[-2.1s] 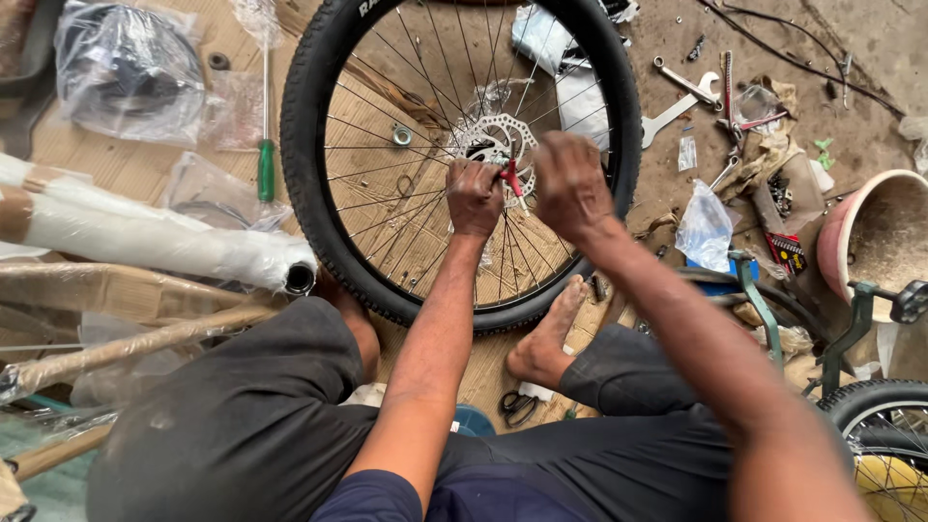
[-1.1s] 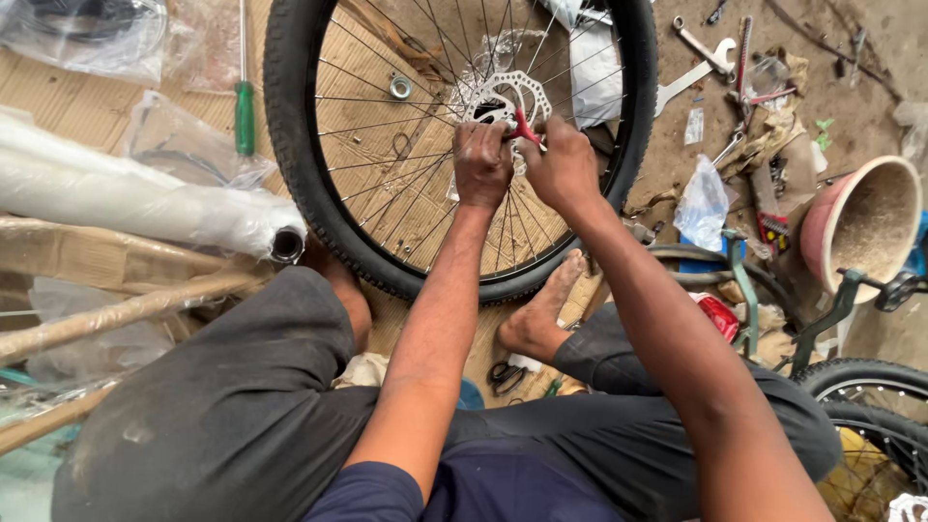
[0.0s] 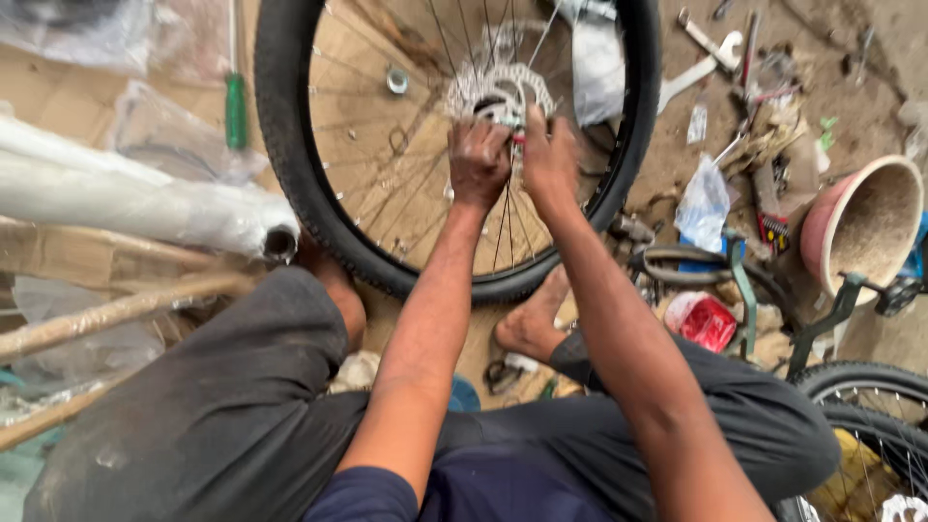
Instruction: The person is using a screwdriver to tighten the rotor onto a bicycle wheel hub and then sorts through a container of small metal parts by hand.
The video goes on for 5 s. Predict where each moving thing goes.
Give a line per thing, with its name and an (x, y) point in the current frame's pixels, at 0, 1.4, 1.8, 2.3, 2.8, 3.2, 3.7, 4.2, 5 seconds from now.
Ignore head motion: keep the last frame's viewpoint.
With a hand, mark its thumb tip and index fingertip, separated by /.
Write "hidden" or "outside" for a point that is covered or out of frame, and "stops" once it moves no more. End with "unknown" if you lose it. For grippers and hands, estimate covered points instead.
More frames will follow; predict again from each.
bicycle wheel with disc rotor: (464, 94) (466, 103) (463, 108) (467, 114) (465, 111) (465, 108) (470, 103) (467, 108) (463, 108)
red Y-shaped hex wrench: (521, 141) (519, 141) (538, 152) (530, 159) (530, 144) (533, 146) (536, 142) (543, 148) (529, 144)
left hand: (503, 137)/(504, 137) (500, 142)/(501, 126) (515, 149)/(532, 156) (517, 141)/(525, 144) (519, 146)/(526, 145) (517, 143)/(526, 143) (522, 141)/(531, 142) (525, 145)/(533, 148) (510, 137)/(527, 144)
right hand: (543, 116)/(540, 124) (532, 146)/(538, 139) (538, 145)/(539, 168) (553, 157)/(552, 145) (533, 150)/(538, 146) (532, 148)/(550, 161) (532, 136)/(539, 155) (541, 143)/(550, 153) (530, 141)/(546, 156)

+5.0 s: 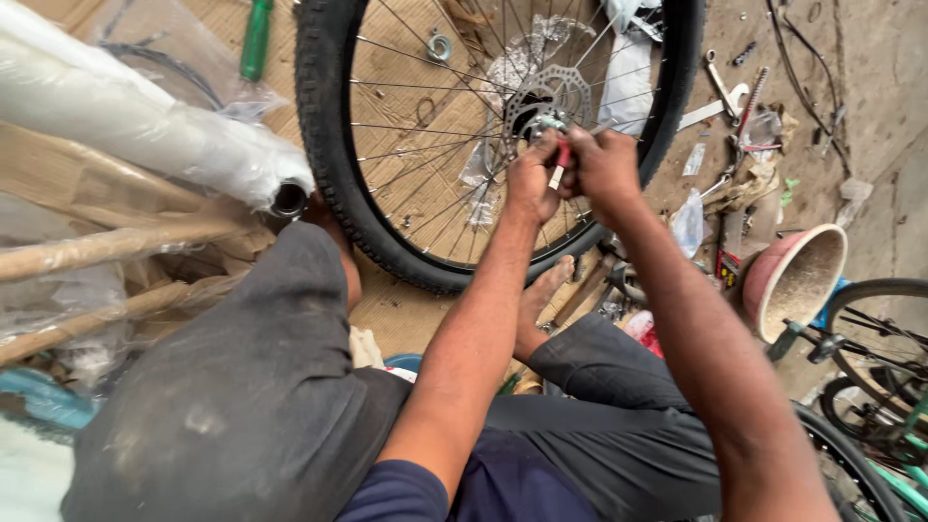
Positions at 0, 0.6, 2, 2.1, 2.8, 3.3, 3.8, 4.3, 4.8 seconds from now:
red Y-shaped hex wrench: (566, 146) (569, 148) (562, 148) (556, 149) (552, 151) (570, 160) (557, 164) (558, 164) (550, 156)
left hand: (546, 134)/(561, 145) (550, 137)/(567, 146) (541, 138)/(555, 150) (536, 142)/(552, 146) (503, 132)/(486, 101) (532, 141)/(501, 104) (537, 156)/(499, 120) (541, 155)/(503, 118) (528, 147)/(498, 118)
right hand: (571, 145)/(580, 164) (570, 145)/(575, 174) (565, 148)/(561, 158) (565, 143)/(560, 156) (562, 153)/(564, 149) (576, 158)/(560, 176) (563, 172)/(560, 157) (573, 166)/(559, 151) (559, 133)/(552, 144)

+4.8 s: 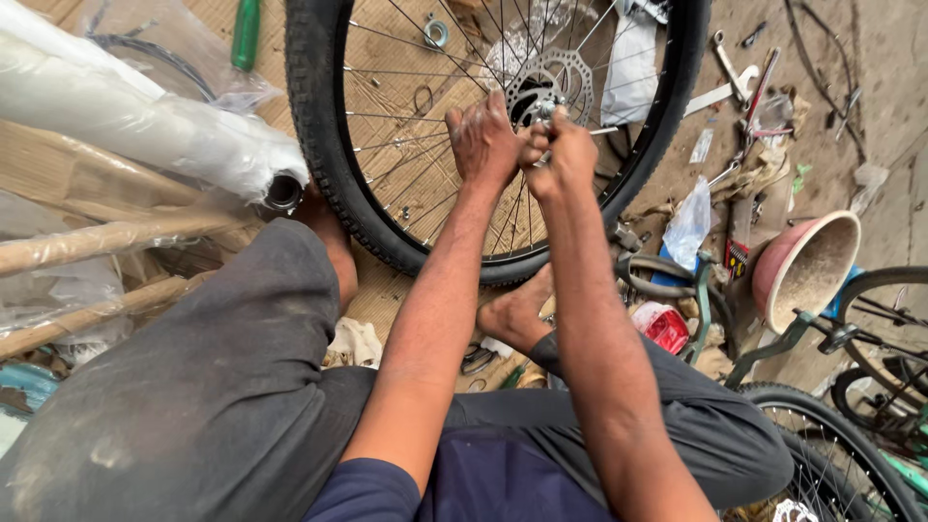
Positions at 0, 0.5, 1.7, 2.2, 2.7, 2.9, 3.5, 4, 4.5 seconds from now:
right hand: (563, 113)/(555, 124) (553, 142)/(556, 128) (554, 139)/(555, 128) (564, 142)/(555, 139) (555, 141)/(551, 134) (557, 142)/(550, 128) (555, 134)/(551, 131) (552, 141)/(549, 138) (548, 146)/(540, 140)

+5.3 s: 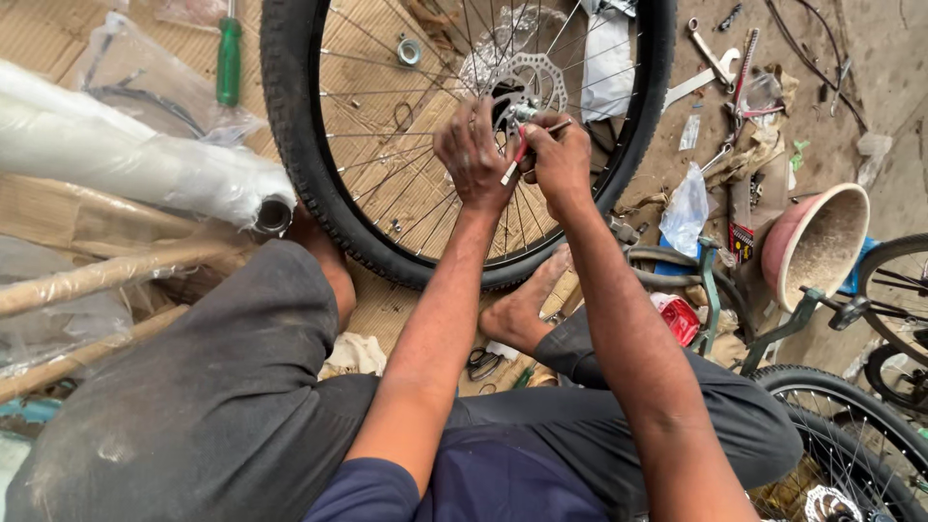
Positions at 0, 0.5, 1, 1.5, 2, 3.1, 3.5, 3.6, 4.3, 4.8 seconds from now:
red Y-shaped hex wrench: (523, 142) (540, 141) (539, 140) (538, 144) (543, 153) (544, 144) (544, 148) (535, 146) (534, 134) (525, 147)
left hand: (516, 134)/(483, 100) (525, 140)/(539, 143) (522, 132)/(533, 137) (528, 136)/(537, 137) (521, 137)/(532, 142) (521, 127)/(533, 136) (521, 123)/(529, 130) (519, 125)/(526, 135) (512, 125)/(516, 139) (516, 127)/(520, 130)
right hand: (531, 126)/(534, 125) (553, 151)/(549, 144) (540, 135)/(544, 134) (554, 146)/(561, 126) (543, 145)/(538, 164) (540, 139)/(535, 147) (565, 145)/(575, 130) (553, 152)/(556, 128) (525, 122)/(519, 141) (534, 153)/(527, 130)

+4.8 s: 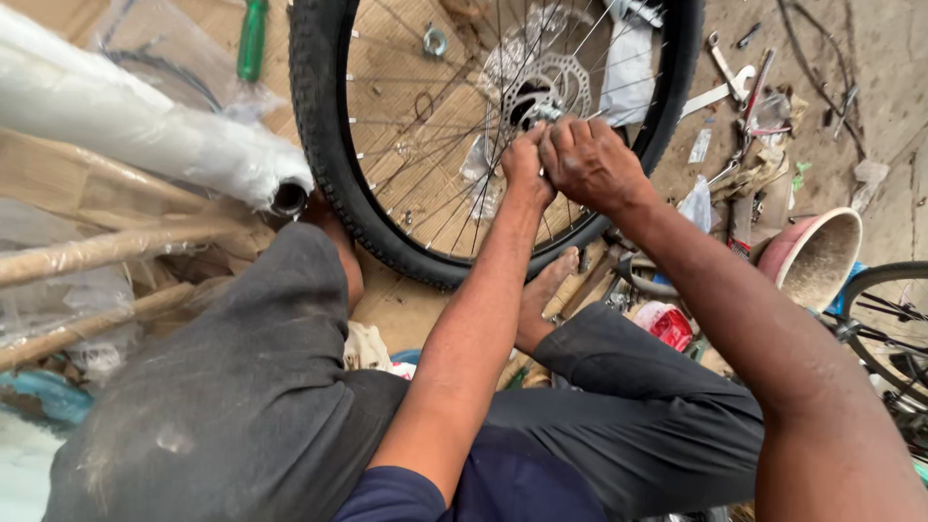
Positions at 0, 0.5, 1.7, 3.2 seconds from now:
bicycle wheel with disc rotor: (505, 83) (508, 85) (494, 91) (608, 159)
red Y-shaped hex wrench: (551, 145) (548, 143) (557, 138) (537, 224)
left hand: (539, 125)/(543, 128) (545, 127)/(556, 128) (536, 123)/(536, 134) (509, 30)/outside
right hand: (564, 150)/(558, 127) (561, 159)/(554, 139) (579, 132)/(586, 128) (530, 213)/(524, 211)

